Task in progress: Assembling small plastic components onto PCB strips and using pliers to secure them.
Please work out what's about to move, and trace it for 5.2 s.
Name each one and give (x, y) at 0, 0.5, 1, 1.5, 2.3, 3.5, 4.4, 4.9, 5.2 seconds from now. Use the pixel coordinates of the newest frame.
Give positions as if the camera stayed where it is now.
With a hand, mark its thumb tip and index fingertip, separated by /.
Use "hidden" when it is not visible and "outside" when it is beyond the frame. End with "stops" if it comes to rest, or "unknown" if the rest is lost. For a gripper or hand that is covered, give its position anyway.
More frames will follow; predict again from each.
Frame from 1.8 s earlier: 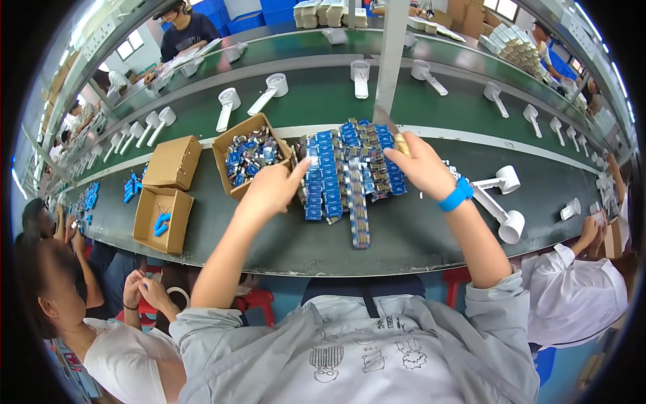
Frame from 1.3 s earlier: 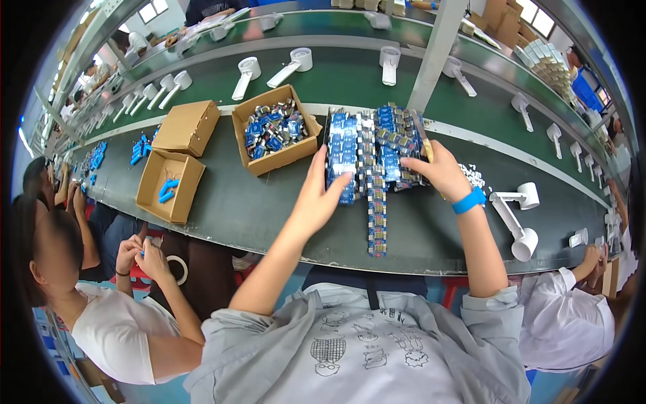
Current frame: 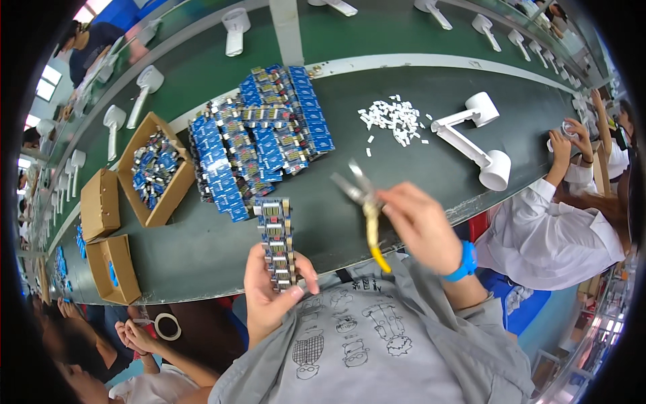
blue PCB strip with digit displays: (277, 242) (273, 221) (294, 212) (323, 221) (341, 261) (344, 251) (314, 255) (312, 270) (310, 271)
yellow-handled pliers: (369, 210) (356, 215) stops
bunch of small white plastic pieces: (394, 121) (377, 143) (379, 162) stops
small white plastic cap: hidden hidden hidden (393, 179) (372, 244) (363, 240) (315, 234) stops
left hand: (303, 284)/(281, 240) (290, 252)/(293, 232) (282, 242)/(312, 214) (333, 236)/(326, 222) (310, 243)/(368, 252) (318, 258)/(360, 246) (253, 230)/(329, 262) (267, 229)/(325, 271) (269, 227)/(326, 267)
right hand: (395, 208)/(383, 196) (396, 172)/(386, 139) (411, 195)/(409, 187) (400, 182)/(406, 179) (376, 245)/(367, 239) (370, 239)/(361, 237) (396, 191)/(400, 184) (399, 187)/(393, 181) (395, 193)/(389, 187)

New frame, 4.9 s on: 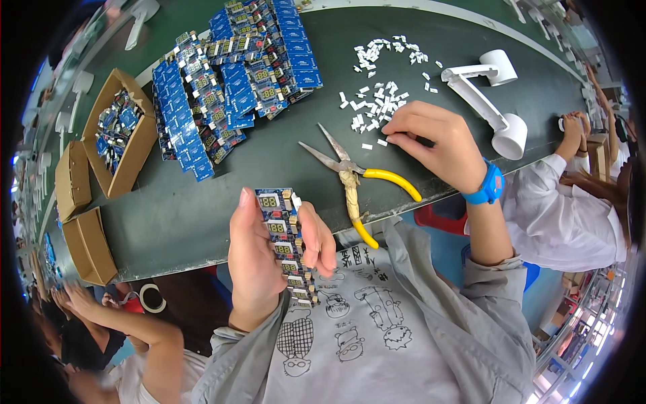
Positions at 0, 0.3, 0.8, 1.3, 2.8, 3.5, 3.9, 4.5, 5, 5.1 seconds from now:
blue PCB strip with digit displays: (287, 245) (286, 246) (301, 229) (312, 225) (280, 232) (291, 223) (300, 225) (302, 226) (294, 218) (287, 215)
small white plastic cap: (296, 201) (297, 197) (321, 186) (336, 199) (280, 193) (293, 176) (313, 179) (317, 182) (305, 182) (293, 177)
small white plastic cap: hidden (377, 147) (328, 208) (337, 218) (290, 213) (303, 201) (318, 203) (322, 204) (312, 202) (302, 198)
small white plastic cap: hidden hidden hidden hidden (402, 133) (384, 143) (329, 219) (330, 215) (322, 214) (309, 215)
left hand: (231, 190)/(306, 244) (234, 187)/(307, 239) (239, 192)/(325, 199) (277, 212)/(329, 213) (221, 195)/(296, 218) (227, 185)/(309, 202) (242, 193)/(316, 191) (244, 198)/(315, 195) (225, 211)/(300, 199) (213, 193)/(293, 199)
right hand: (400, 139)/(394, 130) (395, 145)/(388, 137) (332, 216)/(329, 210) (340, 221)/(345, 215) (412, 138)/(411, 130) (393, 150)/(396, 146) (335, 222)/(328, 214) (336, 218)/(333, 211) (328, 220)/(327, 209) (355, 164)/(355, 156)

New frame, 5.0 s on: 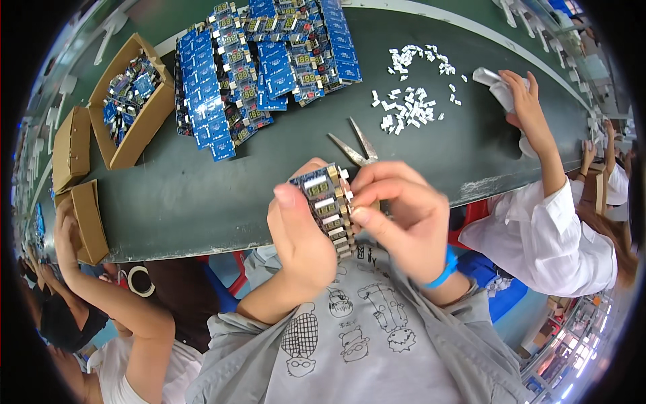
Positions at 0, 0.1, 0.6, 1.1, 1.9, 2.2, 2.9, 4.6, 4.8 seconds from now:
blue PCB strip with digit displays: (328, 210) (314, 206) (277, 207) (289, 214) (319, 223) (328, 228) (334, 216) (318, 196) (318, 201)
small white plastic cap: (344, 174) (326, 168) (270, 166) (284, 171) (322, 163) (331, 167) (339, 154) (315, 130) (318, 133)
small white plastic cap: (349, 195) (333, 190) (284, 188) (297, 194) (334, 196) (343, 200) (350, 187) (329, 165) (331, 168)
small white plastic cap: (351, 209) (338, 209) (295, 206) (307, 213) (343, 223) (352, 227) (360, 214) (340, 190) (341, 195)
small white plastic cap: hidden hidden hidden (387, 130) (393, 211) (388, 218) (367, 227) (348, 211) (350, 216)
left hand: (258, 193)/(331, 191) (238, 173)/(320, 191) (211, 171)/(288, 190) (224, 172)/(300, 199) (235, 162)/(337, 209) (244, 166)/(343, 210) (257, 163)/(330, 197) (239, 144)/(316, 174) (239, 147)/(327, 168)
right hand: (357, 216)/(356, 205) (386, 163)/(386, 156) (411, 127)/(411, 120) (395, 133)/(399, 127) (401, 212)/(389, 201) (397, 221)/(390, 209) (370, 234)/(371, 224) (370, 220)/(369, 214) (363, 232)/(363, 224)

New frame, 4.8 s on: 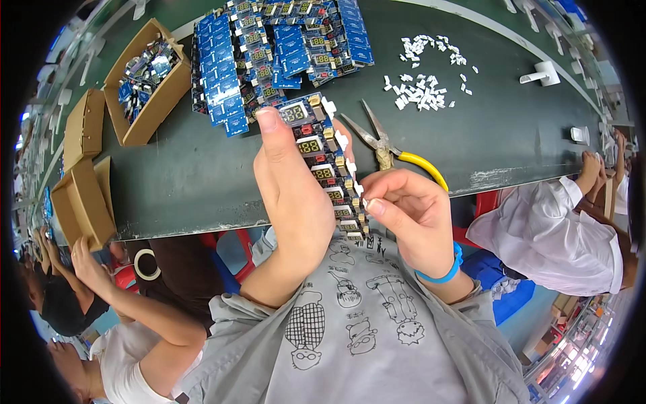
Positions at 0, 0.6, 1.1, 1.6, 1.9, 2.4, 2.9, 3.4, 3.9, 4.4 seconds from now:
blue PCB strip with digit displays: (327, 172) (340, 178) (305, 174) (307, 173) (314, 162) (296, 164) (305, 162) (307, 165) (328, 166) (331, 168)
small white plastic cap: (329, 107) (353, 130) (290, 130) (289, 127) (290, 96) (257, 94) (267, 88) (282, 95) (326, 91) (331, 89)
small white plastic cap: (341, 140) (361, 159) (309, 154) (307, 150) (311, 125) (288, 122) (302, 120) (313, 128) (344, 130) (349, 128)
small white plastic cap: (350, 167) (365, 179) (324, 172) (321, 171) (328, 151) (315, 148) (329, 149) (334, 153) (356, 159) (359, 159)
small white plastic cap: (358, 188) (368, 194) (337, 187) (334, 188) (343, 174) (337, 169) (350, 172) (351, 174) (364, 181) (367, 180)
small white plastic cap: (365, 203) (371, 206) (347, 200) (346, 203) (354, 195) (355, 187) (365, 191) (363, 189) (370, 195) (372, 196)
small white plastic cap: hidden hidden (403, 116) (421, 141) (416, 177) (396, 186) (383, 194) (380, 187) (383, 193) (384, 195)
left hand: (253, 115)/(338, 142) (255, 138)/(335, 156) (227, 138)/(309, 148) (231, 133)/(307, 155) (241, 108)/(312, 131) (194, 129)/(291, 125) (195, 130)/(298, 124) (193, 144)/(304, 131) (206, 133)/(324, 129) (217, 122)/(328, 124)
right hand: (371, 208)/(371, 201) (375, 215)/(374, 204) (411, 126)/(413, 119) (426, 147)/(416, 127) (414, 178)/(416, 168) (394, 195)/(392, 177) (396, 196)/(376, 183) (390, 190)/(376, 174) (389, 200)/(382, 185) (389, 200)/(382, 188)

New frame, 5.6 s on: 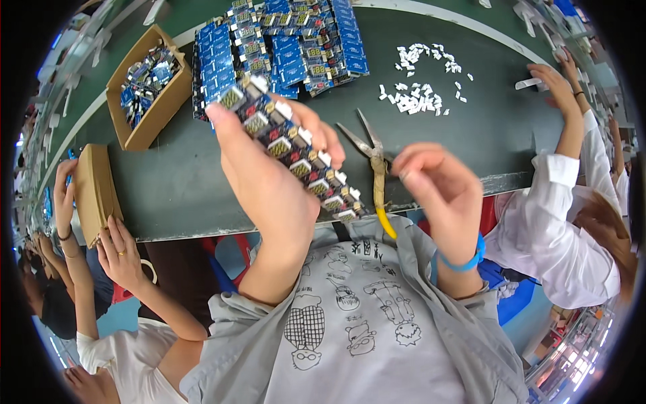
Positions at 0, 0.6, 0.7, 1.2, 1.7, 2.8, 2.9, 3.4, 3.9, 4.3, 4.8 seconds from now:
blue PCB strip with digit displays: (293, 151) (296, 157) (287, 157) (290, 177) (247, 196) (207, 218) (204, 225) (206, 229) (204, 221) (212, 224) (205, 228)
yellow-handled pliers: (378, 159) (378, 159) (378, 159) (378, 159) (378, 159) (333, 207) (310, 223) (306, 231) (321, 220) (319, 231) (316, 233)
small white plastic cap: (259, 84) (269, 80) (259, 79) hidden hidden hidden hidden (183, 204) (174, 189) (181, 195) (172, 204)
small white plastic cap: (284, 110) (297, 113) (288, 112) hidden hidden hidden hidden hidden (195, 195) (202, 200) (194, 205)
small white plastic cap: (305, 135) (318, 143) (311, 142) hidden hidden hidden hidden hidden hidden hidden hidden
small white plastic cap: (324, 158) (336, 168) (330, 168) hidden hidden hidden hidden hidden hidden hidden hidden
small white plastic cap: (340, 177) (350, 188) (343, 189) hidden hidden hidden hidden hidden hidden hidden hidden
small white plastic cap: (354, 193) (361, 206) (354, 205) hidden hidden hidden hidden hidden hidden hidden hidden
small white plastic cap: (400, 176) (375, 209) (372, 208) (359, 208) (346, 207) hidden hidden hidden hidden hidden hidden
left hand: (200, 114)/(290, 118) (197, 116)/(291, 112) (192, 117)/(286, 114) (186, 151)/(298, 140) (139, 173)/(231, 158) (144, 225)/(216, 181) (138, 237)/(211, 186) (149, 262)/(221, 177) (132, 250)/(208, 161) (142, 254)/(213, 161) (141, 272)/(195, 187)
right hand: (409, 171)/(409, 171) (381, 208)/(371, 203) (378, 210)/(371, 202) (394, 199)/(390, 190) (359, 220)/(361, 215) (349, 250)/(347, 191) (332, 255)/(324, 203) (348, 254)/(322, 213) (360, 255)/(346, 199) (364, 258)/(347, 204) (361, 257)/(341, 211)

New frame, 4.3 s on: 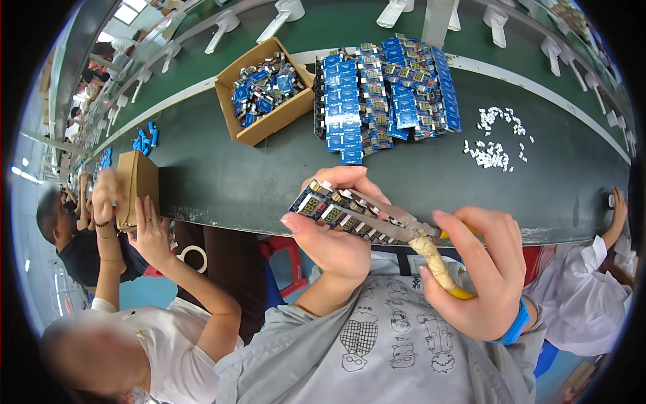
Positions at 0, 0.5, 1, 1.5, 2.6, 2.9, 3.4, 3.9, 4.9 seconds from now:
blue PCB strip with digit displays: (348, 214) (340, 216) (339, 219) (326, 207) (319, 211) (307, 205) (308, 205) (306, 202) (282, 196)
yellow-handled pliers: (422, 237) (419, 240) (421, 240) (426, 236) (430, 238) (439, 233) (435, 235) (442, 241) (398, 221)
small white plastic cap: (327, 186) (316, 191) (307, 191) (283, 168) (273, 176) (246, 166) (248, 170) (241, 161) hidden
small white plastic cap: (345, 194) (338, 196) (330, 199) (310, 180) (302, 188) (275, 177) (277, 181) (265, 172) hidden
small white plastic cap: hidden hidden hidden (333, 188) (326, 196) (302, 186) (304, 190) (289, 183) hidden
small white plastic cap: hidden hidden hidden hidden (348, 204) (327, 195) (329, 198) (317, 191) hidden
left hand: (273, 222)/(354, 168) (258, 239)/(339, 183) (256, 237)/(333, 182) (234, 216)/(313, 166) (228, 222)/(302, 167) (211, 212)/(277, 158) (212, 216)/(276, 162) (212, 198)/(262, 155) (231, 155)/(303, 139)
right hand: (445, 267)/(451, 217) (442, 266)/(446, 222) (447, 262)/(448, 220) (449, 265)/(450, 220) (457, 262)/(453, 222) (461, 260)/(459, 218) (461, 261)/(456, 222) (467, 264)/(464, 225) (298, 155)/(272, 126)

